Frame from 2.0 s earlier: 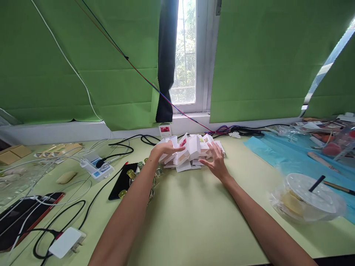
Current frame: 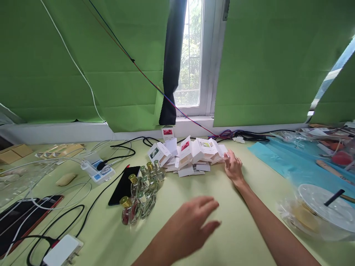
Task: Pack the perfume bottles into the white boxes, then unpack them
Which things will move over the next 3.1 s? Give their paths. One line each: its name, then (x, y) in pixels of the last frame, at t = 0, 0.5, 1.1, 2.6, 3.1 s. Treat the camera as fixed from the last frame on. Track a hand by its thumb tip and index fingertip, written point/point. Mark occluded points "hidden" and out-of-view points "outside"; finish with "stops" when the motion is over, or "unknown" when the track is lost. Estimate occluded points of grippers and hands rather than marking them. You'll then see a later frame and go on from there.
bunch of gold-capped glass perfume bottles: (136, 208) (136, 208) (133, 212) (132, 219) (144, 215)
gold-capped glass perfume bottle: (155, 173) (155, 173) (155, 173) (174, 182) (172, 180)
left hand: (218, 223)/(222, 209) (158, 226)/(160, 230) (150, 207)/(119, 193) (143, 219)/(132, 206) (149, 224)/(147, 195)
right hand: (225, 155)/(225, 150) (219, 164)/(218, 157) (152, 164)/(155, 157) (169, 185)/(172, 169) (168, 184)/(171, 167)

